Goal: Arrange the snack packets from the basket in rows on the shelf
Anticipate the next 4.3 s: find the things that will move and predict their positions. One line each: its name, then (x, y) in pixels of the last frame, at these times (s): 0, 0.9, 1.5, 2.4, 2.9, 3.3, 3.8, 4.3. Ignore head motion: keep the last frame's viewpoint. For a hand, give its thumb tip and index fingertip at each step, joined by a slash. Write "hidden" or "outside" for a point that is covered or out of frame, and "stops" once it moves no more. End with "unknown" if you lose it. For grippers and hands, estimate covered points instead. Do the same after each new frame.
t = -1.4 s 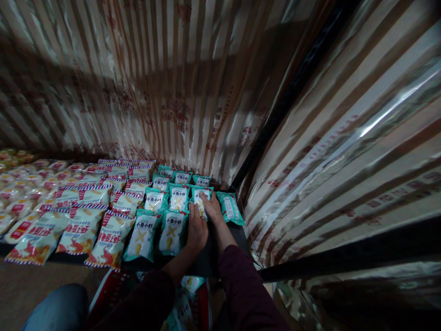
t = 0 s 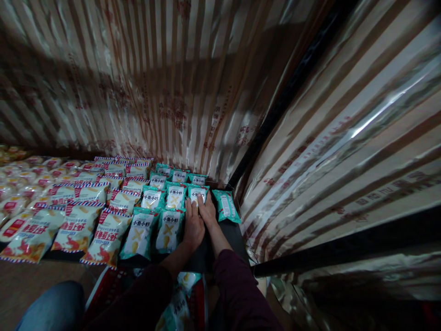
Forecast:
teal and white snack packet: (168, 231) (168, 231) (168, 231) (171, 220) (171, 217) stops
left hand: (198, 217)/(196, 202) (203, 239)/(202, 220) (189, 281)/(195, 257) (165, 258)/(171, 239) (166, 250)/(170, 231) (165, 249)/(167, 229) (165, 250)/(166, 230) (163, 254)/(166, 234)
right hand: (200, 195)/(206, 189) (206, 213)/(210, 205) (197, 248)/(194, 239) (176, 235)/(184, 220) (175, 228)/(182, 215) (173, 224)/(182, 213) (172, 219)/(182, 210) (173, 225)/(184, 213)

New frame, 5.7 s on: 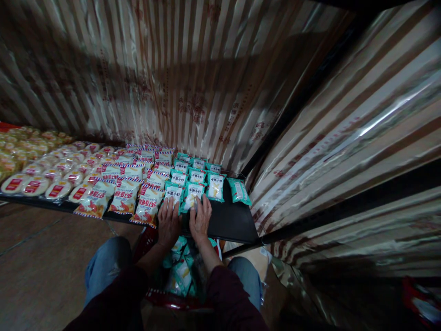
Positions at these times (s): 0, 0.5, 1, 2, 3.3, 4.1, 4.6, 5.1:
teal and white snack packet: hidden hidden hidden (190, 273) (192, 274) (204, 263) (207, 260) (207, 252)
left hand: (181, 215)/(179, 203) (181, 215)/(179, 203) (180, 223)/(181, 210) (178, 280)/(185, 261) (195, 261)/(192, 252) (201, 270)/(201, 257) (201, 269)/(203, 260) (200, 260)/(199, 253)
right hand: (194, 208)/(196, 198) (194, 208)/(196, 198) (193, 214)/(198, 203) (196, 264)/(200, 254) (203, 259)/(200, 253) (215, 246)/(213, 246) (219, 243)/(217, 242) unknown

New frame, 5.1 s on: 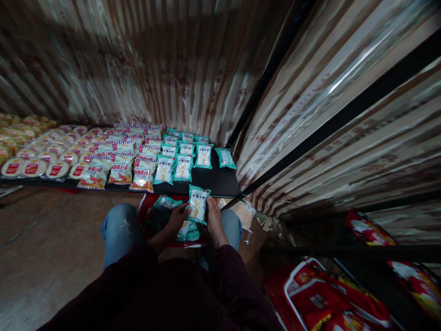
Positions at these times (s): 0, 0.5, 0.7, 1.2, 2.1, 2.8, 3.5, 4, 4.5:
teal and white snack packet: (198, 204) (197, 198) (198, 198) (198, 197) (201, 198) (207, 196) (208, 200) (209, 199) (209, 193)
left hand: (192, 208)/(192, 207) (192, 203)/(192, 201) (193, 203)/(193, 200) (194, 203)/(194, 199) (197, 206)/(197, 199) (201, 210)/(205, 201) (196, 213)/(202, 203) (195, 213)/(200, 204) (202, 211)/(203, 198)

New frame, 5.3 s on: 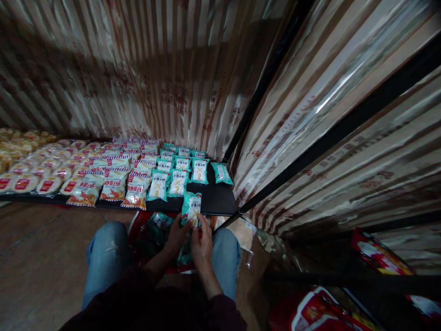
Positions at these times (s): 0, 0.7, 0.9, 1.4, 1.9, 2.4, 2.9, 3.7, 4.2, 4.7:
teal and white snack packet: (191, 210) (196, 209) (196, 208) (197, 207) (200, 207) (202, 204) (201, 197) (201, 188) stops
left hand: (193, 219)/(190, 213) (191, 214)/(194, 214) (192, 213)/(195, 212) (192, 210)/(193, 208) (193, 209)/(194, 207) (197, 209)/(195, 205) (195, 204)/(191, 196) (199, 202)/(200, 188) stops
right hand: (196, 227)/(198, 215) (204, 223)/(204, 216) (205, 223)/(202, 217) (205, 221)/(204, 215) (209, 213)/(209, 206) (208, 206)/(208, 200) (210, 197)/(207, 194) (209, 188)/(207, 186) stops

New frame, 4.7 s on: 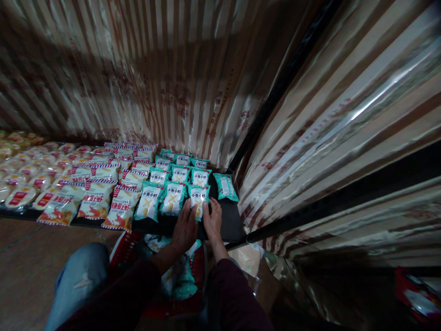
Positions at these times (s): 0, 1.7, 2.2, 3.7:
teal and white snack packet: hidden (166, 279) (167, 280) (167, 269)
left hand: (194, 221)/(197, 206) (162, 271)/(166, 261) (158, 279)/(162, 265) (154, 273)/(155, 269)
right hand: (206, 203)/(207, 199) (174, 269)/(173, 258) (178, 269)/(183, 260) (182, 257)/(176, 262)

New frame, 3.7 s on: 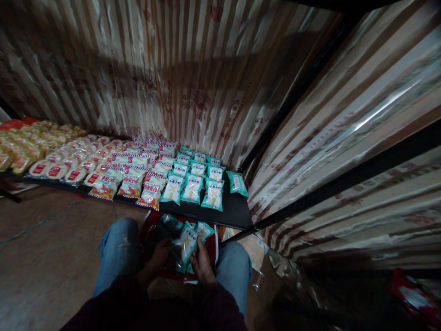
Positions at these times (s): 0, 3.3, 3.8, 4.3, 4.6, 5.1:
left hand: (176, 247)/(175, 244) (178, 249)/(180, 243) (183, 251)/(179, 237) (185, 247)/(182, 238) (185, 245)/(185, 238) (190, 246)/(190, 236)
right hand: (199, 237)/(192, 243) (193, 251)/(192, 241) (193, 251)/(190, 244) (193, 249)/(190, 244) (193, 243)/(194, 234) (200, 244)/(199, 238)

